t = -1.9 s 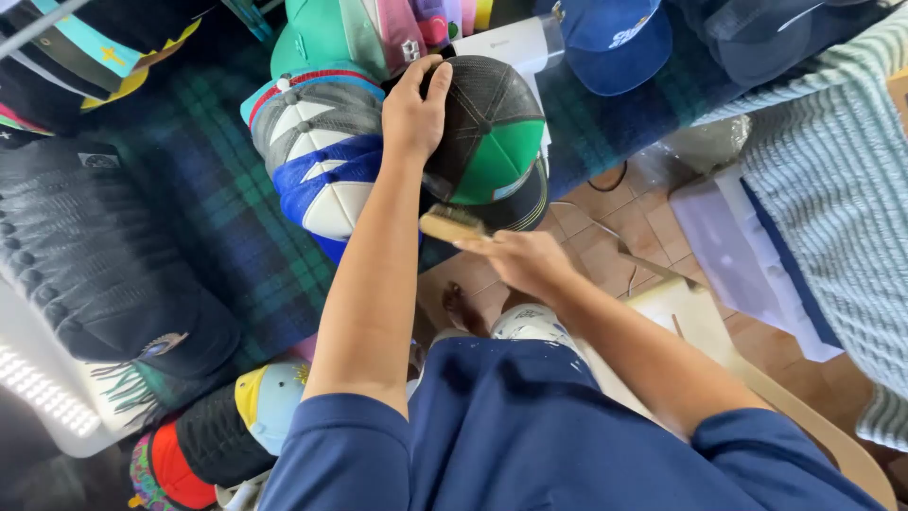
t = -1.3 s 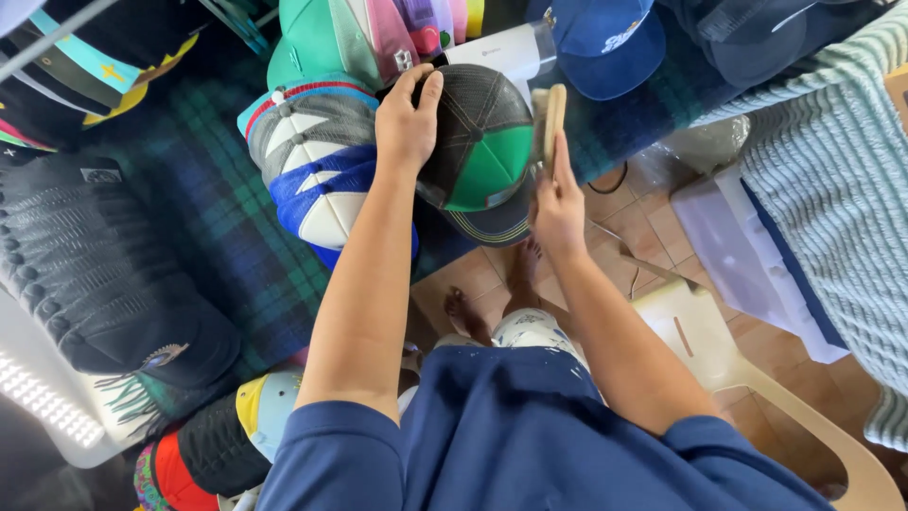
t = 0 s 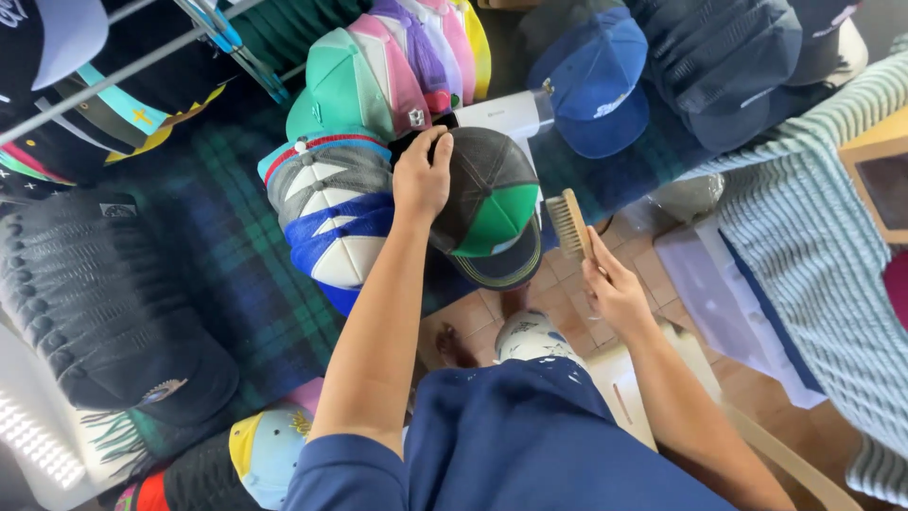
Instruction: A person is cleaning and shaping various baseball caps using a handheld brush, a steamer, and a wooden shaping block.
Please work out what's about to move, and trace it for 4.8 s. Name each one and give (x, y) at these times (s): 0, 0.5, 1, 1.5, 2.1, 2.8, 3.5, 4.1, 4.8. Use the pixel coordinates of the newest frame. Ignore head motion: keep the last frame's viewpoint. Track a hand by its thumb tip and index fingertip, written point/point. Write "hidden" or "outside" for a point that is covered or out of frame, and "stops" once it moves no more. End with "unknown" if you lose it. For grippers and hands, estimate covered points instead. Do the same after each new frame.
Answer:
wooden hand brush: (573, 230) (515, 114) (440, 107) (407, 180) (414, 248) (409, 214) (415, 155) (426, 128) (454, 188)
left hand: (447, 135)/(444, 129) (435, 138)/(440, 134) (408, 196)/(399, 186) (480, 259)/(443, 254) (477, 252)/(447, 250) (475, 269)/(450, 256) (478, 263)/(460, 259) (479, 264)/(461, 263) (476, 268)/(465, 269)
right hand: (592, 263)/(591, 227) (544, 122)/(522, 104) (475, 102)/(452, 104) (426, 154)/(409, 176) (405, 245)/(409, 238) (394, 198)/(402, 212) (427, 142)/(414, 148) (463, 120)/(436, 116) (487, 201)/(480, 207)

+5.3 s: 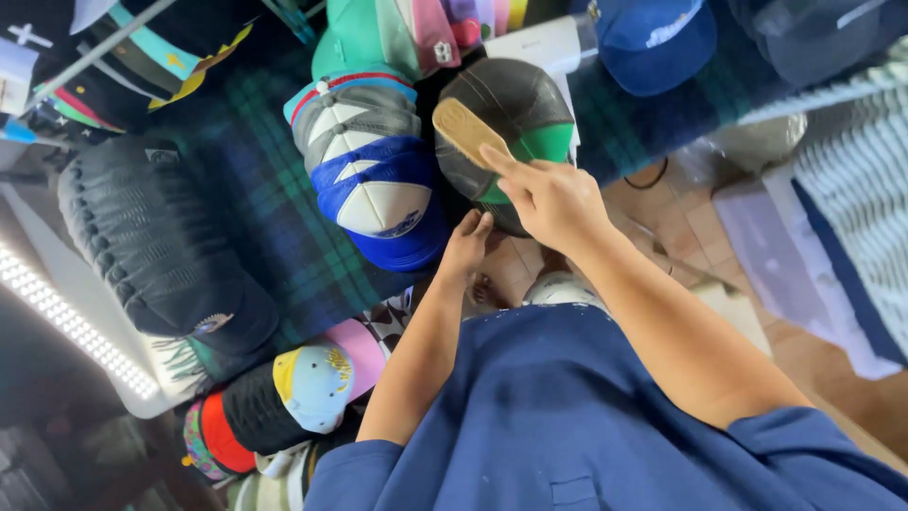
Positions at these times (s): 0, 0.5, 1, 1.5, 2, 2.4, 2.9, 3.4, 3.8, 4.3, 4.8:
wooden hand brush: (477, 141) (491, 227) (586, 223) (627, 197) (588, 122) (596, 63) (652, 128) (500, 25) (441, 86) (497, 25) (620, 100)
black and green baseball cap: (505, 138) (505, 135) (502, 138) (492, 142) (481, 145) (493, 148) (491, 158) (506, 144) (498, 155) (497, 145) (499, 138)
left hand: (493, 210)/(484, 210) (457, 204)/(494, 208) (485, 209)/(499, 210) (474, 208)/(486, 208) (470, 210)/(483, 209) (480, 208)/(494, 210) (441, 214)/(443, 207) (449, 128)/(426, 110) (417, 148)/(413, 136) (453, 194)/(441, 185) (447, 169)/(421, 155)
right hand: (504, 182)/(483, 157) (517, 244)/(508, 240) (581, 265)/(592, 230) (588, 232)/(598, 202) (546, 165)/(536, 127) (562, 99)/(558, 69) (645, 177)/(628, 153) (534, 72)/(507, 43) (472, 101)/(450, 97) (531, 47)/(506, 31) (625, 117)/(627, 118)

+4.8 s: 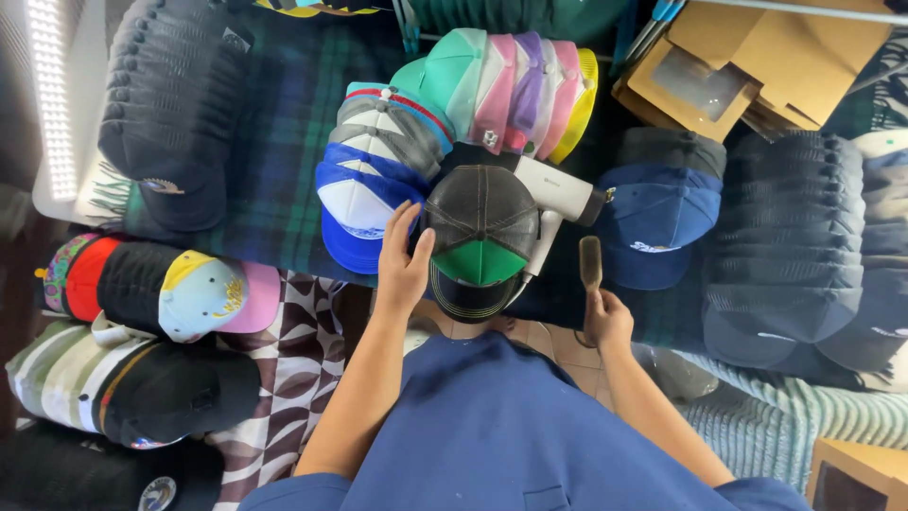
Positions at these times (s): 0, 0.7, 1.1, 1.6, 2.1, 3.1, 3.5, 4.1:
white handheld steamer: (558, 190) (553, 194) (571, 177) (551, 211) (505, 173) (552, 169) (594, 210) (586, 207)
left hand: (429, 229)/(420, 205) (481, 230)/(481, 203) (483, 233)/(482, 202) (487, 249)/(479, 195) (487, 247)/(468, 182) (495, 246)/(469, 178) stops
right hand: (593, 289)/(596, 291) (529, 247)/(552, 229) (556, 229)/(567, 228) (558, 298)/(598, 257) (523, 264)/(569, 214) (582, 252)/(595, 189) (621, 286)/(635, 236) (614, 277)/(634, 220)

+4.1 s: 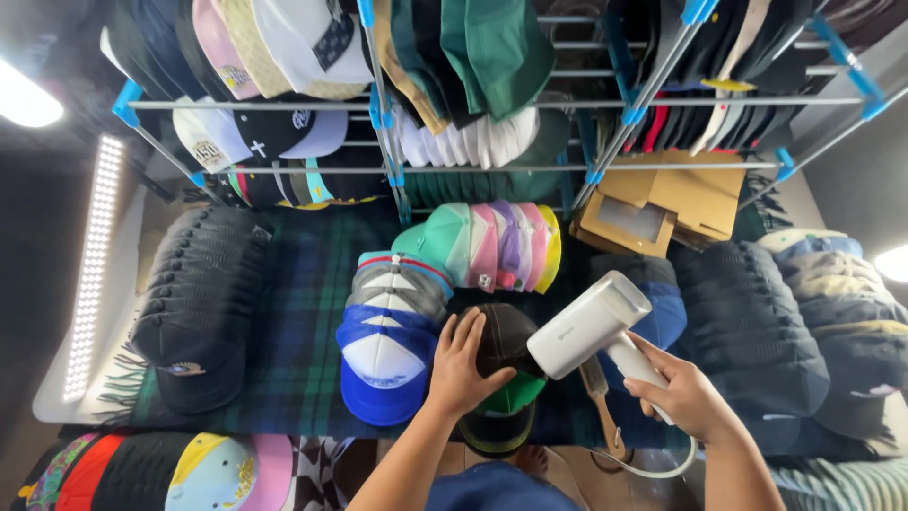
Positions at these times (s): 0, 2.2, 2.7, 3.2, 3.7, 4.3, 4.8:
white handheld steamer: (589, 326) hidden hidden (531, 297) (460, 319) (436, 281) (417, 287)
black and green baseball cap: (499, 372) (505, 366) (500, 364) (477, 356) (496, 368) stops
left hand: (513, 368)/(482, 314) (518, 360)/(480, 306) (508, 382)/(456, 333) (515, 381)/(464, 318) (469, 358)/(443, 294) (441, 323)/(420, 288) (425, 322)/(408, 309)

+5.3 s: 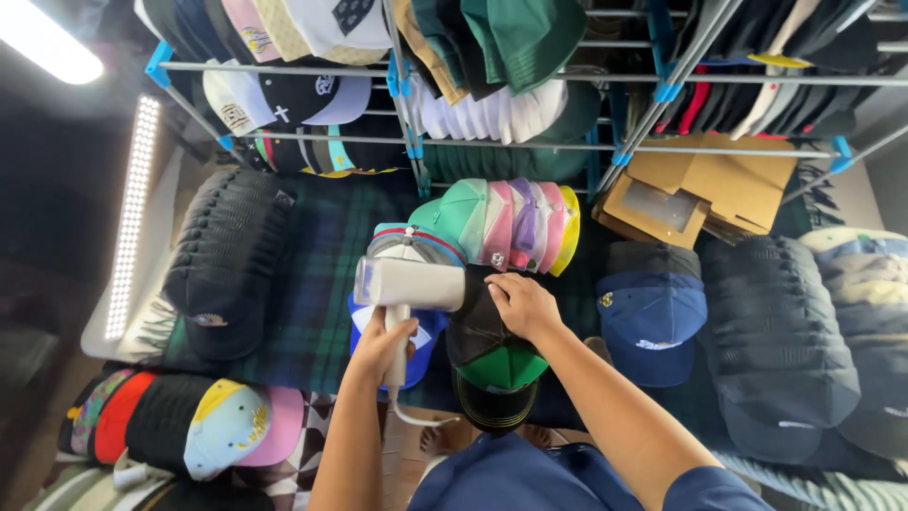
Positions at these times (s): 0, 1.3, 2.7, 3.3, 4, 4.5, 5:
white handheld steamer: (411, 285) (462, 308) (407, 335) (403, 356) (432, 413) (439, 422) (423, 408)
black and green baseball cap: (497, 348) (545, 343) (495, 345) (495, 342) (498, 347) stops
left hand: (416, 320)/(400, 302) (464, 357)/(442, 322) (417, 387)/(401, 362) (405, 407)/(403, 385) (467, 454)/(452, 446) (480, 457)/(464, 449) (465, 436)/(435, 426)
right hand: (491, 286)/(488, 280) (574, 285)/(557, 277) (479, 282)/(476, 277) (476, 286)/(476, 282) (467, 305)/(457, 296) stops

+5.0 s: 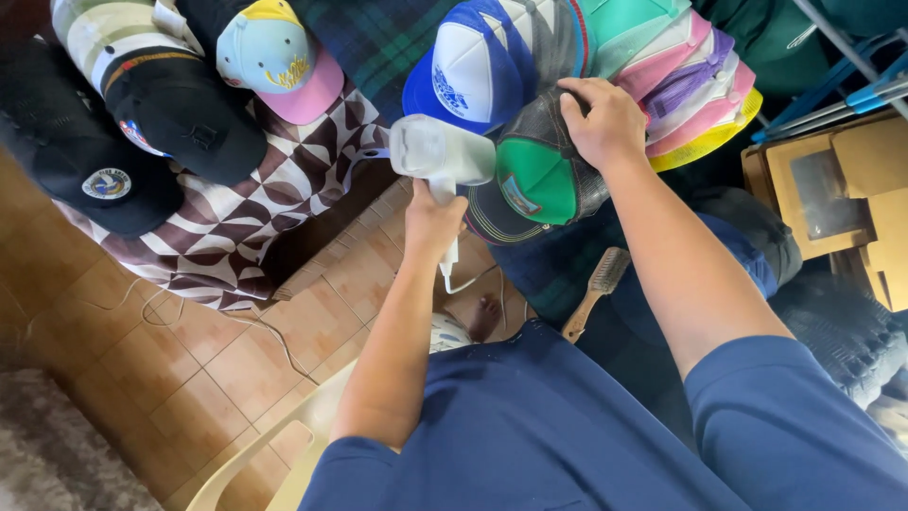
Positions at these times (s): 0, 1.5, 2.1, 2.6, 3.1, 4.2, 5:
white handheld steamer: (441, 152) (453, 219) (454, 243) (445, 200) (554, 281) (627, 260) (552, 283)
black and green baseball cap: (542, 170) (545, 164) (549, 164) (554, 165) (562, 164) (570, 163) (561, 169)
left hand: (457, 204)/(437, 180) (470, 264)/(452, 253) (475, 284)/(470, 304) (467, 244)/(446, 241) (539, 306)/(549, 254) (599, 150)/(620, 133) (588, 149)/(614, 137)
right hand: (567, 95)/(559, 83) (570, 90)/(568, 79) (570, 94)/(568, 86) (617, 90)/(607, 82) (559, 324)/(560, 307) (596, 270)/(584, 280) (526, 276)/(506, 285)

